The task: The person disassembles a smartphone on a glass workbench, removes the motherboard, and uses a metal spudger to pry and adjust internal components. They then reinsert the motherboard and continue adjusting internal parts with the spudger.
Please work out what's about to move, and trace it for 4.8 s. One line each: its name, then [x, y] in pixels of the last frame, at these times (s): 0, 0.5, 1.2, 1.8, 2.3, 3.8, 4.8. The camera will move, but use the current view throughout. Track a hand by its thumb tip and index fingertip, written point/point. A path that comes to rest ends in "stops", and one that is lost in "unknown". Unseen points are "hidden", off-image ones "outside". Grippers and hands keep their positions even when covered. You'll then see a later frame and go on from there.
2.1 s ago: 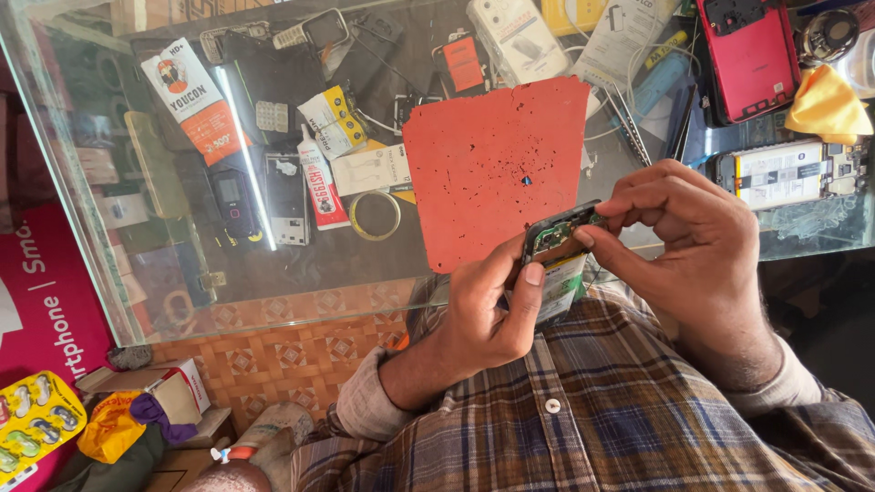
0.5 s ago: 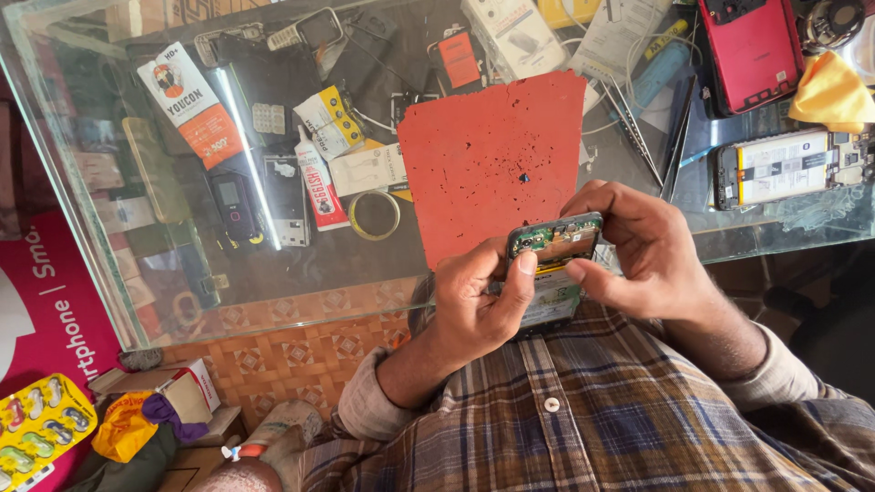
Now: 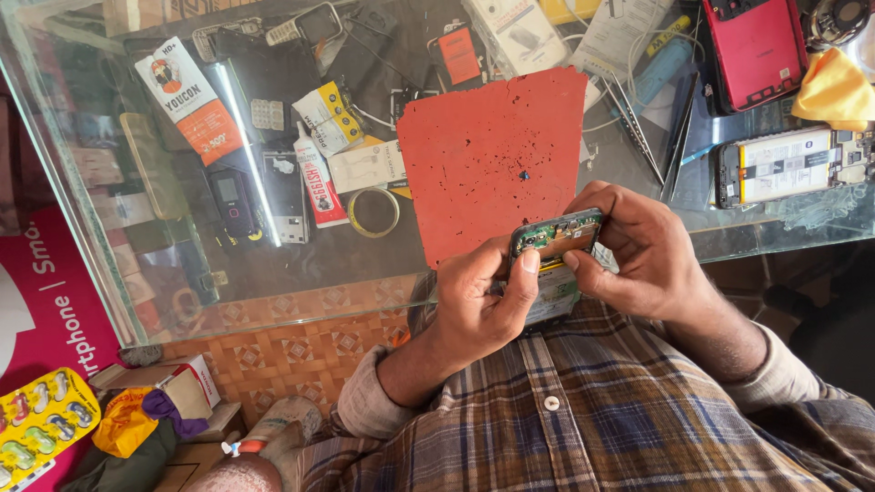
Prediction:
opened black smartphone: [552, 267] [565, 265] [564, 264] [564, 265] [571, 276] [538, 265] [499, 247]
left hand: [532, 256]/[539, 252] [539, 261]/[549, 254] [539, 261]/[549, 260] [537, 268]/[550, 252] [540, 303]/[555, 263] [523, 271]/[527, 249] [490, 243]/[476, 198]
right hand: [573, 263]/[570, 231] [561, 279]/[569, 238] [554, 276]/[573, 243] [557, 283]/[573, 242] [562, 301]/[576, 256] [572, 256]/[577, 236] [550, 248]/[539, 241]

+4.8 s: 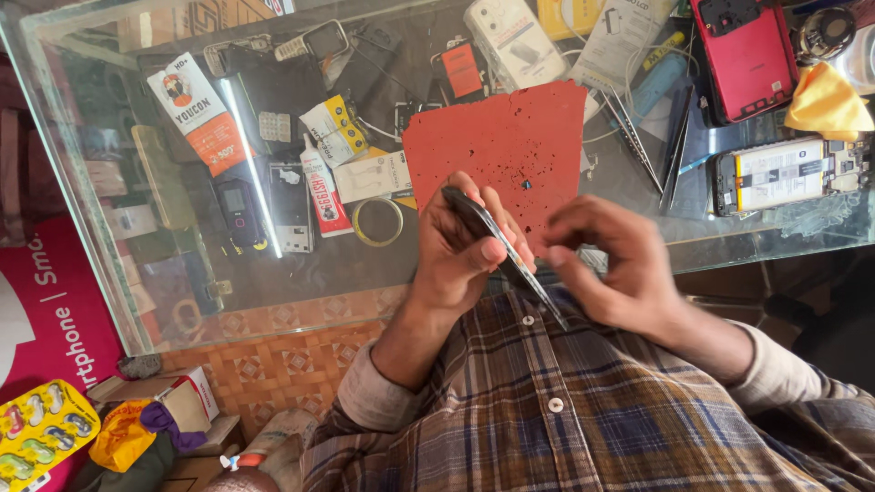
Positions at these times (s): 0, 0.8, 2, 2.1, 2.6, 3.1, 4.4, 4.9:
opened black smartphone: [503, 254] [504, 287] [512, 265] [515, 267] [511, 268] [507, 256] [504, 186] [503, 186]
perforated metal tweezers (spudger): [633, 139] [628, 143] [677, 273] [678, 273] [671, 270] [659, 256] [606, 149] [602, 148]
left hand: [494, 250]/[480, 207] [495, 266]/[477, 239] [522, 239]/[497, 224] [525, 245]/[495, 226] [525, 247]/[490, 223] [514, 228]/[488, 207] [501, 144]/[494, 136] [499, 146]/[492, 139]
right hand: [552, 255]/[541, 249] [624, 128]/[609, 110] [613, 268]/[628, 259] [608, 275]/[621, 266] [601, 273]/[614, 267] [590, 257]/[602, 249] [554, 164]/[564, 156] [553, 162]/[563, 155]

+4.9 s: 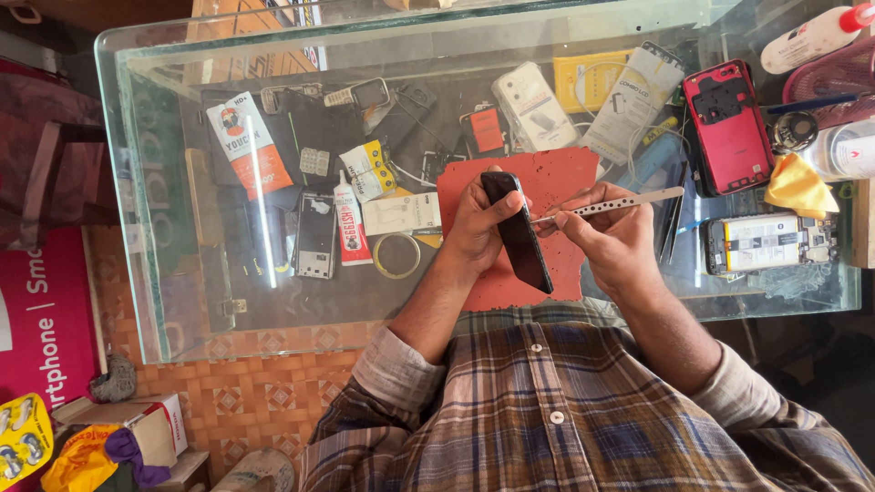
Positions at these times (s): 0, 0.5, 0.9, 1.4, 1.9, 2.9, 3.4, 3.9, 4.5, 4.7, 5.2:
perforated metal tweezers (spudger): [608, 206] [608, 205] [609, 205] [615, 217] [616, 228] [615, 231] stops
right hand: [563, 215]/[572, 210] [562, 213]/[570, 210] [564, 214]/[573, 210] [564, 220]/[574, 217] [556, 227]/[571, 219] stops

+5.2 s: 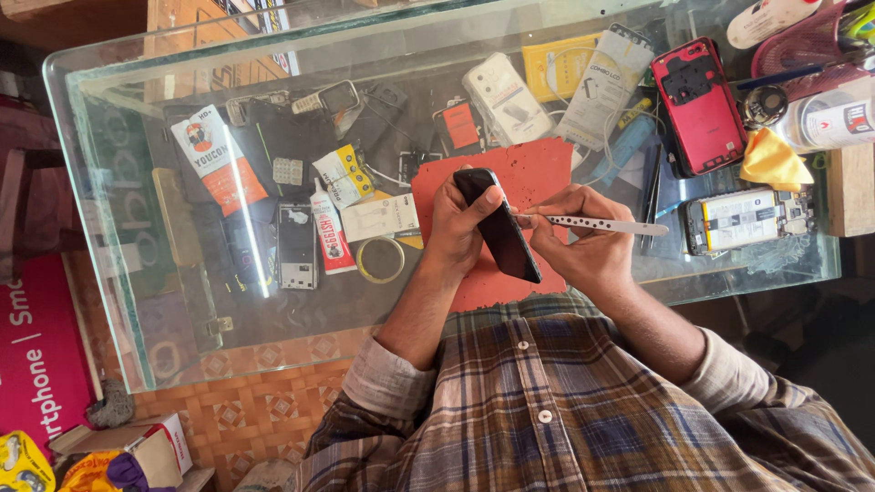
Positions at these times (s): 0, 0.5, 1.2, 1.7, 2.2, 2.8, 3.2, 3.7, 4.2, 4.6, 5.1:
opened black smartphone: [498, 227] [499, 226] [499, 225] [498, 226] [498, 226] [464, 270] [486, 279] [490, 284] [490, 283] stops
perforated metal tweezers (spudger): [592, 223] [594, 222] [594, 221] [593, 222] [594, 228] [595, 274] [589, 282] [588, 296] [590, 301] [590, 308] [592, 336]
left hand: [496, 191]/[486, 187] [498, 189]/[493, 183] [498, 190]/[489, 185] [498, 189]/[488, 185] [497, 191]/[485, 186] [484, 293]/[439, 241] [515, 323]/[455, 280] [523, 336]/[463, 286] [524, 332]/[466, 285] [522, 322]/[464, 278] [528, 307]/[461, 273]
right hand: [538, 223]/[546, 217] [541, 222]/[548, 215] [540, 221]/[549, 217] [540, 221]/[547, 215] [540, 222]/[549, 218] [551, 275]/[546, 262] [544, 295]/[541, 278] [542, 315]/[548, 306] [549, 318]/[554, 310] [543, 319]/[550, 310] [536, 327]/[555, 316]

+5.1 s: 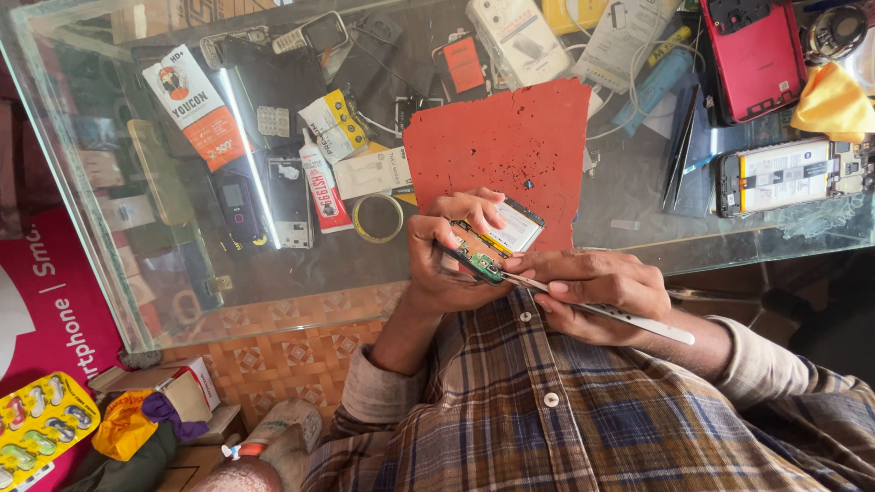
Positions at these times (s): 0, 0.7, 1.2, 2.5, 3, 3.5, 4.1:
opened black smartphone: [492, 241] [495, 278] [523, 296] [524, 295] [526, 271] [515, 263] [540, 252]
perforated metal tweezers (spudger): [599, 307] [647, 269] [618, 305] [613, 298] [640, 263] [668, 235] [736, 213]
left hand: [532, 272]/[459, 237] [473, 299]/[477, 211] [472, 278]/[552, 254] [476, 276]/[555, 247] [462, 232]/[551, 195] [430, 208]/[519, 189] [530, 235]/[535, 168]
right hand: [539, 295]/[559, 286] [594, 271]/[606, 252] [552, 307]/[573, 284] [547, 299]/[567, 280] [577, 252]/[599, 228] [612, 213]/[629, 203] [689, 193]/[701, 178]

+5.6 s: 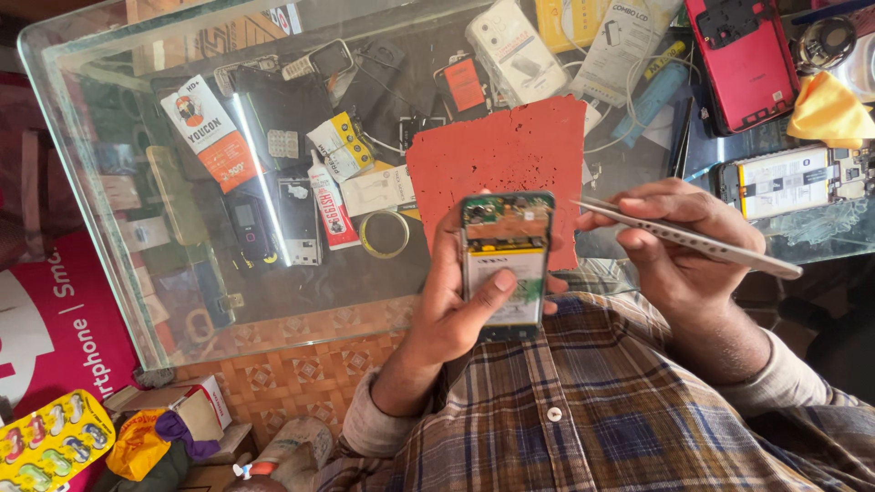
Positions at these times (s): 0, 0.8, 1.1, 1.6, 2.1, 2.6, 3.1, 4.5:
opened black smartphone: [506, 265] [528, 283] [529, 285] [530, 288] [523, 288] [527, 277] [523, 288] [485, 227]
perforated metal tweezers (spudger): [688, 238] [717, 224] [716, 216] [728, 246] [725, 260] [673, 299] [710, 221] [642, 203]
left hand: [508, 271]/[483, 191] [532, 290]/[513, 204] [534, 291]/[516, 204] [535, 296]/[516, 207] [527, 295]/[507, 207] [537, 290]/[509, 209] [529, 290]/[508, 201] [515, 246]/[451, 184]
right hand: [622, 233]/[627, 202] [627, 221]/[632, 210] [643, 230]/[638, 216] [644, 241]/[641, 222] [624, 247]/[630, 224] [591, 259]/[614, 239] [638, 235]/[637, 217] [596, 207]/[594, 193]

